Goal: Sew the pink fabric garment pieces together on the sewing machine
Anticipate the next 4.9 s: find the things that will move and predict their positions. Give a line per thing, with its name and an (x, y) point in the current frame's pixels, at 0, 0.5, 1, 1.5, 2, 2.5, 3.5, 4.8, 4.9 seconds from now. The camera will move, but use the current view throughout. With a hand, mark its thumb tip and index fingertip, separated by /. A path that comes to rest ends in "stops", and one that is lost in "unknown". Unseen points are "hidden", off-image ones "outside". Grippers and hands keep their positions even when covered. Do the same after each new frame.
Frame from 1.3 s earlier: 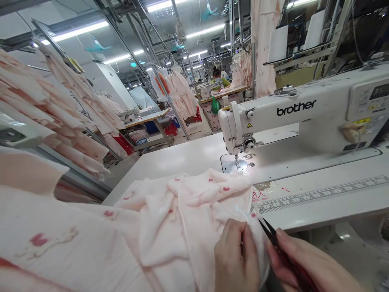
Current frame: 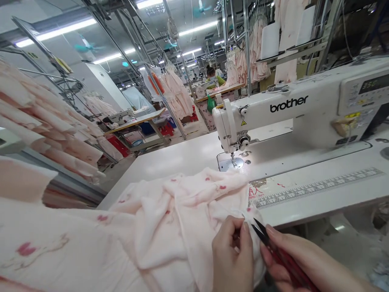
pink printed fleece garment: (162, 232) (162, 232) (162, 231) (162, 232) (162, 230) (164, 229) (167, 224) stops
red-handled thread snips: (275, 251) (273, 250) (275, 251) (273, 220) (270, 208) (279, 254) (279, 249) (273, 247) (274, 248)
left hand: (247, 225)/(251, 238) (247, 225)/(251, 238) (247, 227)/(253, 236) (255, 226)/(255, 231) (246, 221)/(248, 234) (249, 227)/(254, 240) (250, 231)/(257, 231) (245, 228)/(251, 233) (244, 231)/(252, 230)
right hand: (264, 226)/(271, 266) (261, 225)/(270, 266) (264, 225)/(269, 265) (257, 227)/(268, 232) (258, 216)/(263, 218) (270, 231)/(269, 266) (264, 227)/(285, 261) (262, 218)/(273, 263) (261, 219)/(276, 262)

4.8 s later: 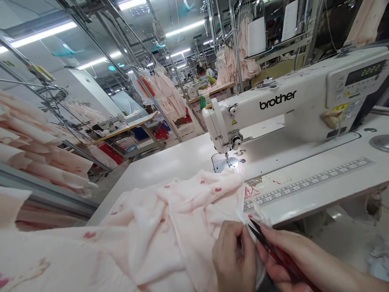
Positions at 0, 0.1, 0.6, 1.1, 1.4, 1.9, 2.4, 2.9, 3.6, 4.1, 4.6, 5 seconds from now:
pink printed fleece garment: (157, 238) (157, 238) (156, 239) (154, 242) (149, 253) (151, 245) (152, 249) (151, 254) (157, 253) (158, 250) (159, 248) (161, 247)
red-handled thread snips: (271, 251) (272, 251) (266, 245) (261, 240) (278, 235) (245, 224) (248, 232) (262, 233) (277, 240) (279, 254) (280, 253) (286, 258)
left hand: (242, 232)/(248, 236) (241, 235)/(249, 233) (239, 230)/(243, 242) (252, 234)/(244, 257) (231, 227)/(238, 254) (224, 211)/(234, 226) (240, 213)/(251, 232) (226, 222)/(234, 250) (244, 226)/(250, 243) (250, 228)/(261, 250) (252, 231)/(260, 253) (254, 232)/(261, 253)
right hand: (258, 220)/(272, 268) (257, 221)/(275, 266) (260, 241)/(275, 263) (266, 240)/(274, 245) (247, 243)/(269, 248) (236, 244)/(252, 235) (251, 235)/(250, 236) (246, 245)/(263, 247) (269, 227)/(273, 262) (266, 231)/(276, 273) (268, 229)/(278, 266) (272, 235)/(284, 256)

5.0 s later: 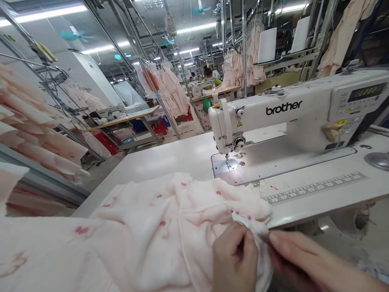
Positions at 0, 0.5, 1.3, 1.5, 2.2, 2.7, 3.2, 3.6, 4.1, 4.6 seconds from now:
pink printed fleece garment: (156, 239) (155, 240) (155, 238) (156, 237) (158, 234) (159, 233) (160, 232) (158, 236) (154, 237) (150, 246)
red-handled thread snips: (281, 260) (269, 234) (281, 235) (276, 250) (280, 252) (276, 245) (272, 227) (265, 221) (258, 206) (275, 164)
left hand: (250, 233)/(255, 254) (253, 227)/(256, 247) (244, 225)/(245, 238) (246, 225)/(250, 241) (249, 231)/(257, 244) (252, 232)/(261, 247) (250, 226)/(252, 240) (244, 217)/(244, 227) (243, 221)/(246, 227) (240, 225)/(247, 232)
right hand: (269, 236)/(278, 258) (258, 240)/(264, 248) (275, 225)/(270, 250) (271, 231)/(276, 273) (270, 227)/(282, 272) (266, 230)/(278, 257) (262, 235)/(266, 238) (252, 227)/(270, 238) (247, 219)/(254, 222) (269, 168)/(274, 171)

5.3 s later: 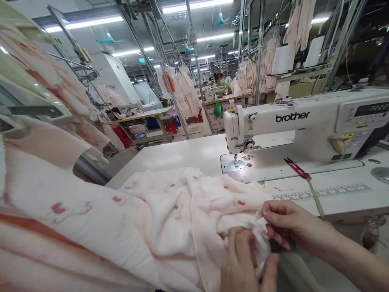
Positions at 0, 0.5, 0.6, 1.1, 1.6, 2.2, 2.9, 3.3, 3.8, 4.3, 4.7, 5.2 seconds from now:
pink printed fleece garment: (170, 225) (166, 235) (166, 235) (168, 231) (170, 222) (172, 218) (173, 222) stops
red-handled thread snips: (298, 169) (298, 169) (298, 169) (298, 169) (298, 169) (293, 167) (276, 238) (274, 236) (276, 237) (276, 233) (282, 235) (275, 232)
left hand: (269, 254)/(257, 242) (268, 256)/(259, 253) (260, 252)/(258, 253) (258, 258)/(257, 260) (235, 220)/(235, 241) (241, 229)/(242, 245) (254, 242)/(253, 247) (251, 245)/(255, 248) (253, 242)/(254, 250) (255, 241)/(254, 249) (253, 246)/(255, 252) (261, 252)/(261, 254)
right hand: (262, 216)/(269, 227) (256, 234)/(264, 246) (256, 228)/(265, 242) (252, 245)/(275, 255) (244, 220)/(262, 242) (290, 166)/(296, 172) (280, 236)/(295, 259) (280, 239)/(277, 242) (276, 235)/(285, 248) (270, 234)/(280, 246) (273, 235)/(282, 245) (275, 233)/(279, 248)

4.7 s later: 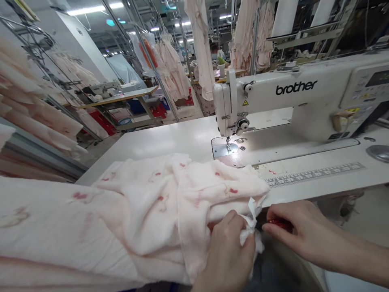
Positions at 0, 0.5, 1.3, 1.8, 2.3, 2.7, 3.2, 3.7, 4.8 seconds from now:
pink printed fleece garment: (154, 221) (155, 219) (150, 215) (151, 215) (152, 216) (153, 215) (155, 214) (159, 211) (152, 216)
red-handled thread snips: (277, 222) (270, 221) (269, 197) (276, 206) (271, 225) (272, 226) (271, 225) (273, 224) (265, 199)
left hand: (245, 233)/(247, 240) (254, 241)/(254, 243) (248, 224)/(246, 230) (246, 233)/(255, 223) (242, 231)/(250, 224) (240, 233)/(249, 227) (243, 233)/(252, 225) (245, 235)/(254, 230) (244, 234)/(250, 239)
right hand: (267, 223)/(276, 231) (270, 223)/(273, 236) (254, 206)/(266, 222) (259, 211)/(264, 229) (275, 222)/(288, 248) (275, 224)/(288, 248) (270, 223)/(285, 239) (264, 225)/(287, 240) (247, 210)/(256, 224)

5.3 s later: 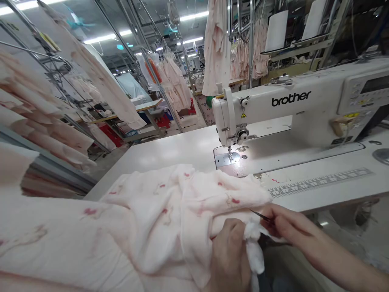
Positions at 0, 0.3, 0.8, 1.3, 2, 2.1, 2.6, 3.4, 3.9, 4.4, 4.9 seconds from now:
pink printed fleece garment: (158, 230) (158, 228) (160, 227) (161, 227) (164, 224) (163, 224) (164, 226) (159, 230) stops
red-handled thread snips: (266, 219) (275, 244) (277, 242) (275, 236) (277, 235) (277, 235) (270, 231) (271, 231) (274, 246) (269, 243) (274, 244)
left hand: (240, 241)/(251, 229) (236, 243)/(248, 229) (239, 244)/(248, 233) (243, 245)/(253, 231) (251, 247)/(260, 239) (249, 249)/(259, 240) (255, 253)/(263, 245) (245, 247)/(248, 249) (240, 248)/(245, 247) (243, 247)/(251, 243) (246, 252)/(255, 250)
right hand: (268, 218)/(268, 235) (279, 236)/(285, 269) (275, 234)/(292, 265) (271, 234)/(287, 254) (269, 239)/(288, 253) (270, 241)/(290, 257) (255, 238)/(277, 242) (261, 232)/(269, 245) (274, 244)/(286, 273) (266, 242)/(284, 261) (263, 244)/(289, 259)

